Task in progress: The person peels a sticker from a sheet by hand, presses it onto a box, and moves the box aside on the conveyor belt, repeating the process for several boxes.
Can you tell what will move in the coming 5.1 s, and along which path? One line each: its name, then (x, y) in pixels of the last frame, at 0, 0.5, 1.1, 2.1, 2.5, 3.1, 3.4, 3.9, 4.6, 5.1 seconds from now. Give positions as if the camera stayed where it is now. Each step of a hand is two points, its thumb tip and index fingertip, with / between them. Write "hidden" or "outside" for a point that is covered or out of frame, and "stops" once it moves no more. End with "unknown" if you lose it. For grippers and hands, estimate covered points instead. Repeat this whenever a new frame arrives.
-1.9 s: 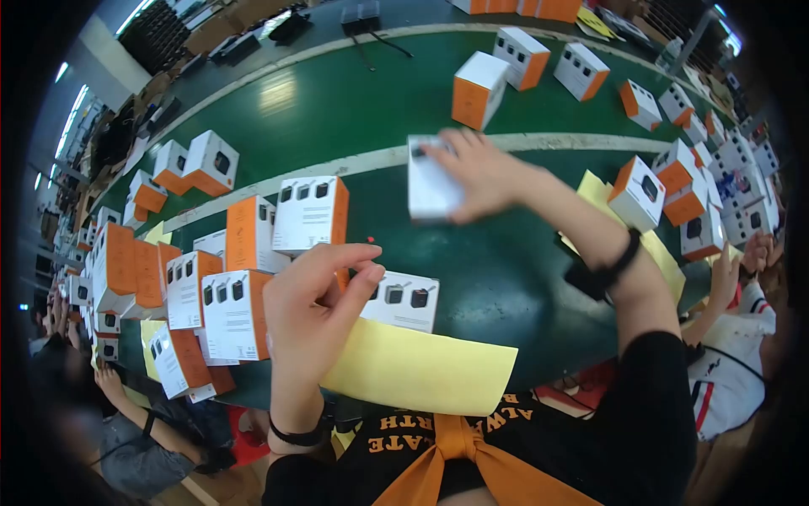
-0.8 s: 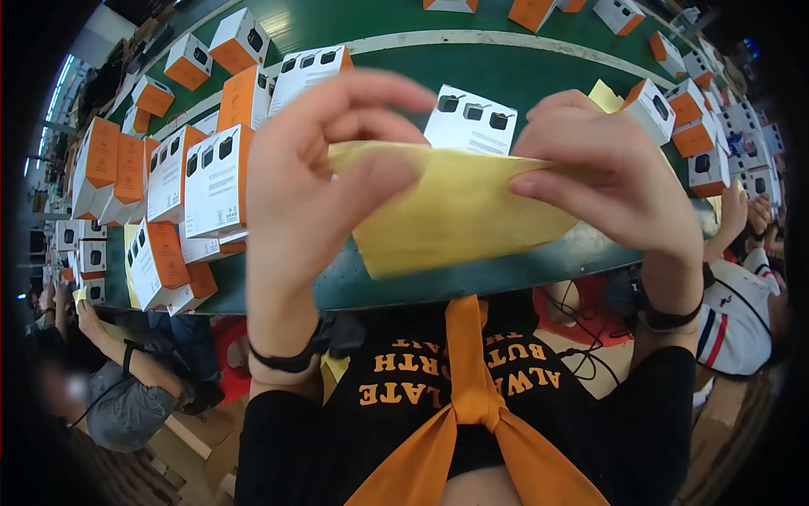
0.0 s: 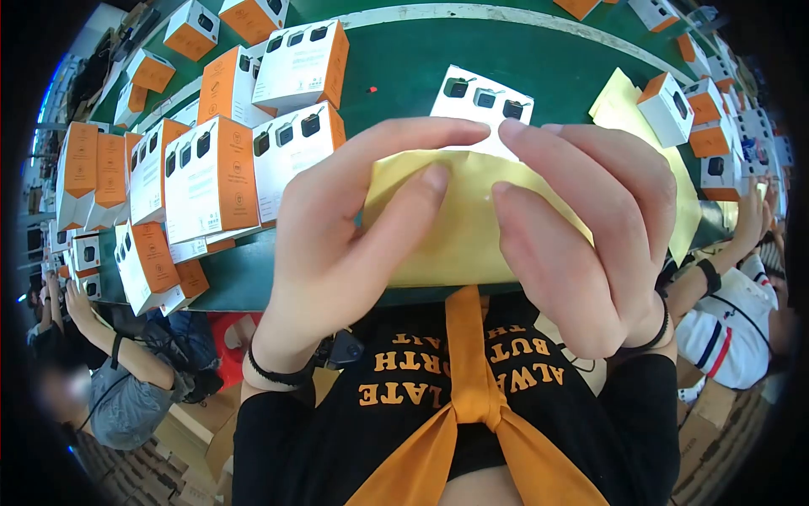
yellow sticker sheet: (461, 221) (455, 204) (457, 208) (402, 236) (337, 232) (334, 239) (401, 269) (430, 272) (458, 178) (440, 196)
white and orange box: (480, 114) (489, 130) (488, 136) (479, 138) outside outside stops
white and orange box: (255, 15) (255, 15) (255, 15) (255, 15) (255, 15) outside (486, 123) (469, 158) stops
clear round sticker: hidden (522, 77) (488, 102) hidden hidden hidden hidden hidden hidden hidden
left hand: (425, 173)/(454, 145) (470, 114)/(456, 79) (465, 127)/(450, 96) (398, 118)/(379, 55) (316, 115)/(294, 62) (280, 82)/(287, 57) (422, 104)/(440, 123) (369, 65)/(349, 61) (413, 144)/(420, 125) (394, 108)/(417, 127)
right hand: (539, 197)/(527, 182) (529, 65)/(531, 62) (490, 89)/(492, 89) (485, 198)/(474, 108) (504, 20)/outside outside (549, 76)/(479, 12) (528, 158)/(527, 90) (492, 133)/(460, 78) (475, 136)/(460, 96)

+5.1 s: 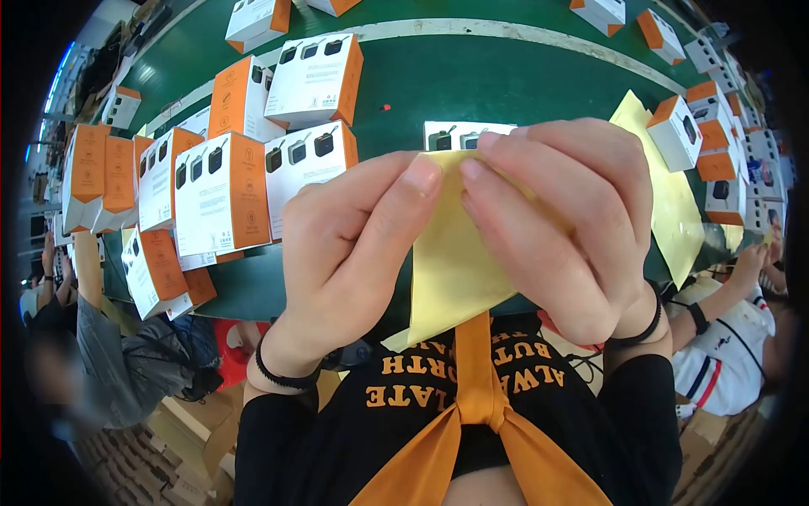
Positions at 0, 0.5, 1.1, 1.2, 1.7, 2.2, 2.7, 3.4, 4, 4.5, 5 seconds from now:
yellow sticker sheet: (458, 253) (423, 277) (455, 258) (455, 257) (456, 258) (454, 259) (368, 287) (326, 234) (422, 206) (435, 269) (401, 313)
white and orange box: (461, 138) (461, 138) (483, 166) (483, 167) (483, 169) (483, 175) (459, 140) outside stops
white and orange box: (332, 5) (332, 5) (332, 5) (332, 5) (332, 5) (332, 5) (332, 5) (332, 5) (525, 101) (509, 135) (490, 171)
left hand: (418, 167)/(437, 178) (411, 122)/(430, 118) (455, 144)/(440, 127) (455, 144)/(440, 126) (457, 143)/(442, 124) (455, 146)/(439, 125) (322, 115)/(292, 55) (252, 121)/(236, 86) (264, 61)/(276, 53) (264, 123)/(267, 106) (284, 227)/(222, 129)
right hand: (493, 188)/(485, 165) (574, 112)/(571, 96) (477, 117)/(478, 113) (477, 118)/(477, 114) (474, 121)/(474, 109) (483, 131)/(489, 128) (483, 186)/(449, 87) outside (549, 77)/(536, 52) (614, 222)/(593, 98) (545, 239)/(567, 143)

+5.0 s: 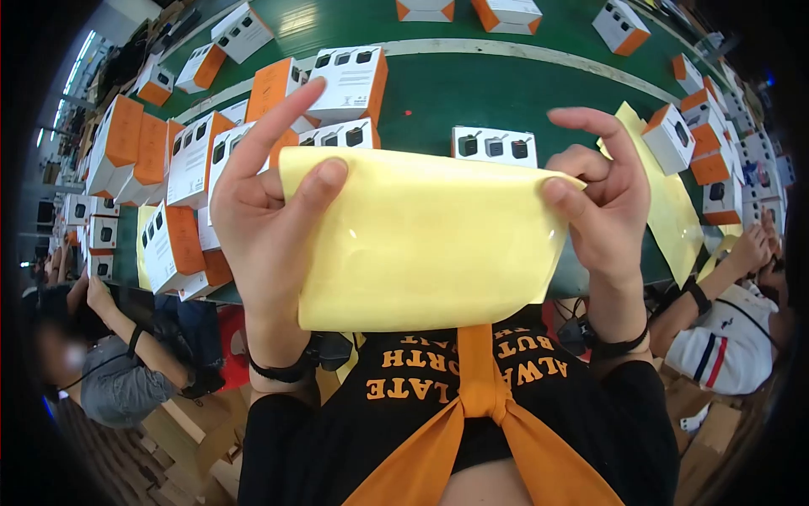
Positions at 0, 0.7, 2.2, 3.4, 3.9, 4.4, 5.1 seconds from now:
yellow sticker sheet: (432, 238) (478, 213) (511, 227) (513, 223) (443, 216) (448, 208) (445, 207)
white and orange box: (494, 148) (494, 148) (494, 148) (494, 148) (510, 174) (509, 163) (520, 156)
clear round sticker: hidden hidden hidden hidden (526, 119) (503, 130) hidden
left hand: (341, 162)/(295, 88) (442, 178)/(434, 127) (475, 212)/(482, 187) (486, 167)/(491, 169) (485, 151)/(472, 125) (491, 152)/(473, 133) (496, 150)/(476, 129)
right hand: (545, 179)/(555, 110) (521, 175)/(534, 147) (537, 206)/(537, 174) (548, 188)/(553, 167) (531, 110)/(532, 108) (505, 119)/(505, 120) (501, 130)/(505, 127)

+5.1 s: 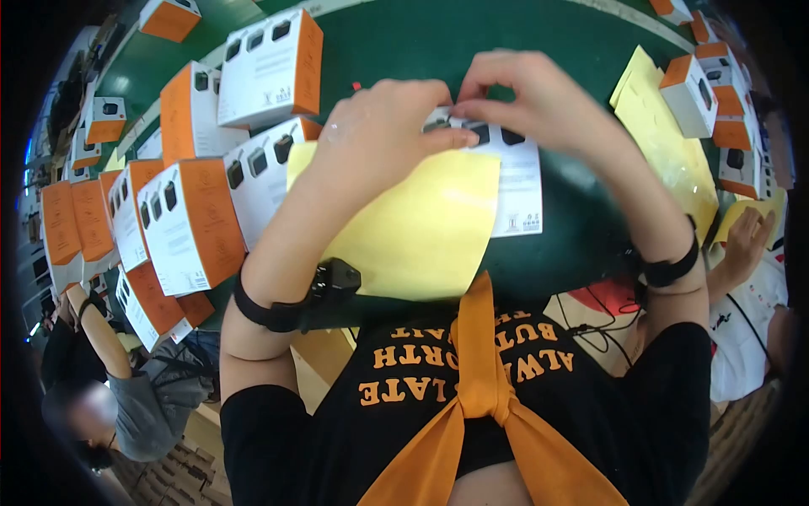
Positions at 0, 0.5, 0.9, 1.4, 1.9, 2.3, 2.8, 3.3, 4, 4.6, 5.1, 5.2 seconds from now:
yellow sticker sheet: (404, 225) (297, 311) (289, 284) (333, 289) (383, 390) (371, 417) (398, 399) (435, 361) (423, 297) (459, 263) (475, 367) (483, 368)
white and orange box: (499, 164) (468, 10) outside stops
white and orange box: hidden outside outside (450, 113) (395, 302) stops
left hand: (466, 139)/(437, 106) (309, 205)/(275, 167) (273, 174)/(250, 161) (274, 140)/(265, 96) (343, 341)/(333, 320) (356, 383)/(356, 378) (397, 339)/(396, 326) (400, 325)/(410, 291) (354, 335)/(328, 266) (423, 283)/(420, 244) (437, 312)/(430, 297) (434, 301)/(430, 288)
right hand: (472, 106)/(479, 99) (511, 84)/outside outside (444, 84)/(424, 46) (466, 373)/(456, 343) (498, 331)/(446, 405) (509, 307)/(497, 356) (517, 306)/(522, 286) (581, 271)/(586, 251) (580, 264)/(577, 247) (600, 314)/(574, 243) (597, 329)/(603, 218)

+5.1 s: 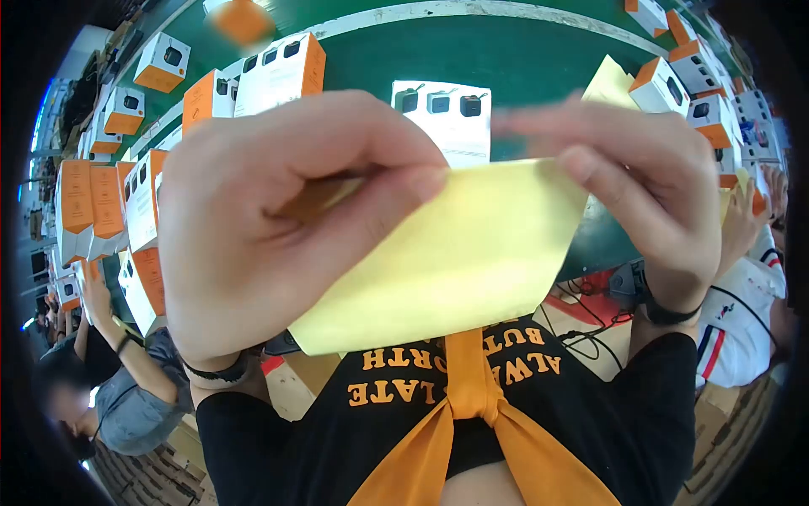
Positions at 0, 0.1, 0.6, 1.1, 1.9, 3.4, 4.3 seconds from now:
yellow sticker sheet: (449, 259) (455, 255) (440, 245) (416, 198) (410, 204) (318, 248) (408, 274)
white and orange box: (442, 123) (442, 123) (442, 123) (452, 109) (449, 123) outside outside
white and orange box: (240, 19) (240, 19) hidden hidden hidden (415, 100) (376, 166)
clear round sticker: hidden hidden hidden (469, 73) (445, 100) hidden hidden
left hand: (410, 192)/(405, 181) (409, 186)/(405, 175) (404, 167)/(411, 150) (431, 105)/(415, 82) (431, 120)/(410, 96) (295, 144)/(286, 113) (336, 268)/(341, 253)
right hand: (556, 209)/(522, 157) (551, 208)/(513, 96) (488, 198)/(500, 180) (475, 63)/(477, 61) (440, 95)/(437, 87) (436, 64)/(423, 40) (446, 251)/(411, 208)

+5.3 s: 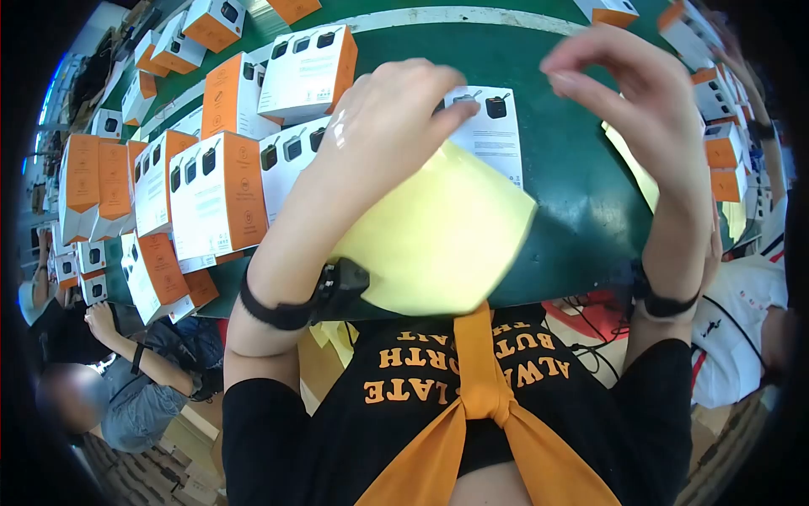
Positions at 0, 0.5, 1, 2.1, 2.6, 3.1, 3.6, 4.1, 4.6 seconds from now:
yellow sticker sheet: (432, 234) (438, 205) (439, 206) (394, 233) (411, 209) (411, 261) (436, 285) (444, 282) (454, 272)
white and orange box: (483, 133) (475, 123) (477, 121) (563, 11) outside stops
white and orange box: (293, 8) (293, 8) (293, 8) (293, 8) outside (446, 141) stops
left hand: (460, 128)/(447, 101) (463, 125)/(435, 88) (464, 124)/(432, 86) (369, 156)/(343, 65) (375, 109)/(371, 62) (337, 123)/(342, 100) (420, 279)/(412, 265) (416, 269)/(409, 247) (414, 222)/(425, 201)
right hand: (560, 90)/(556, 75) (468, 76)/(465, 74) (464, 84)/(462, 79) (568, 62)/outside outside (480, 94)/(463, 82) (523, 273)/(524, 250) (513, 261)/(519, 240) (504, 229)/(490, 222)

